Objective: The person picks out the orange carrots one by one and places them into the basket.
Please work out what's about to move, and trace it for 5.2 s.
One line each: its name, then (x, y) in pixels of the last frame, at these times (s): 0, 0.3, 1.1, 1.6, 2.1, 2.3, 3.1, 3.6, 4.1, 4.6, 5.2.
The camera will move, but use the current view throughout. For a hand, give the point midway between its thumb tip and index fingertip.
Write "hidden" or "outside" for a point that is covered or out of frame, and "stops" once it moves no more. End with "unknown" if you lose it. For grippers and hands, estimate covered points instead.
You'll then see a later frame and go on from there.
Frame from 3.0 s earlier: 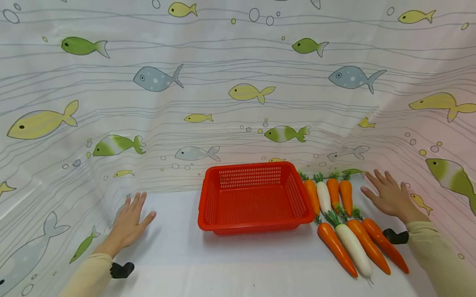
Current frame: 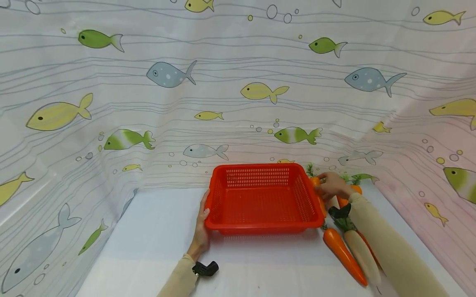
small orange carrot: (318, 193) (321, 186) (304, 176) (272, 188) (250, 194) (240, 198) (228, 201) (227, 204) stops
right hand: (312, 184) (316, 176) (302, 165) (269, 178) (246, 184) (236, 189) (225, 194) stops

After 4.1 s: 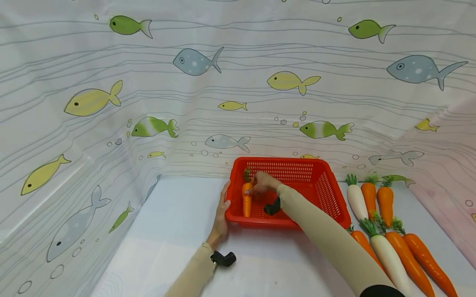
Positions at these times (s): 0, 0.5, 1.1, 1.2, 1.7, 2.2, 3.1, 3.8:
right hand: (244, 191) (244, 190) (246, 190) (249, 189) (279, 167) (324, 160) (370, 187) (366, 191)

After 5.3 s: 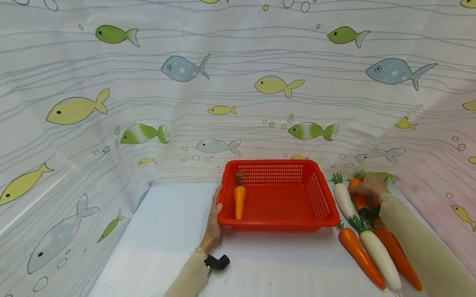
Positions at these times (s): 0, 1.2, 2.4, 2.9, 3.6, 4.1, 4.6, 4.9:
small orange carrot: (358, 195) (344, 178) (300, 184) (282, 190) (263, 194) (253, 197) stops
right hand: (353, 190) (340, 166) (293, 173) (276, 181) (257, 184) (249, 189) (246, 190) (250, 190)

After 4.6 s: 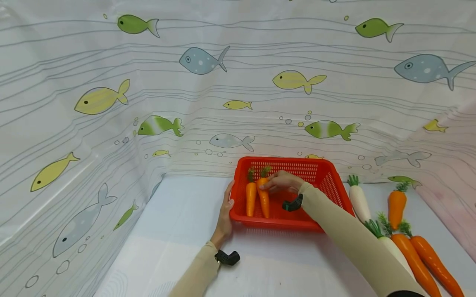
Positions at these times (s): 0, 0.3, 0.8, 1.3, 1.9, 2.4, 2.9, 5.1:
right hand: (258, 187) (262, 187) (261, 188) (261, 188) (261, 189) (290, 168) (343, 155) unknown

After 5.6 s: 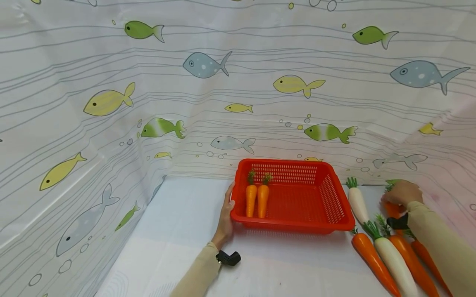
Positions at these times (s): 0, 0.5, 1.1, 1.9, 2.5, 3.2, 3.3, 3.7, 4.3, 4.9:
small orange carrot: hidden (390, 206) (374, 199) (349, 194) (324, 196) (298, 198) (296, 199) (284, 199) (275, 199) (274, 201)

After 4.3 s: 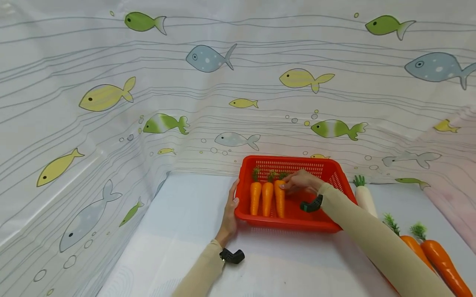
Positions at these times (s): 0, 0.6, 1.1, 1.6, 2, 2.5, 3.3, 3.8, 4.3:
right hand: (277, 185) (277, 188) (277, 189) (285, 186) (314, 169) (357, 187) (367, 242) (358, 246) (354, 245)

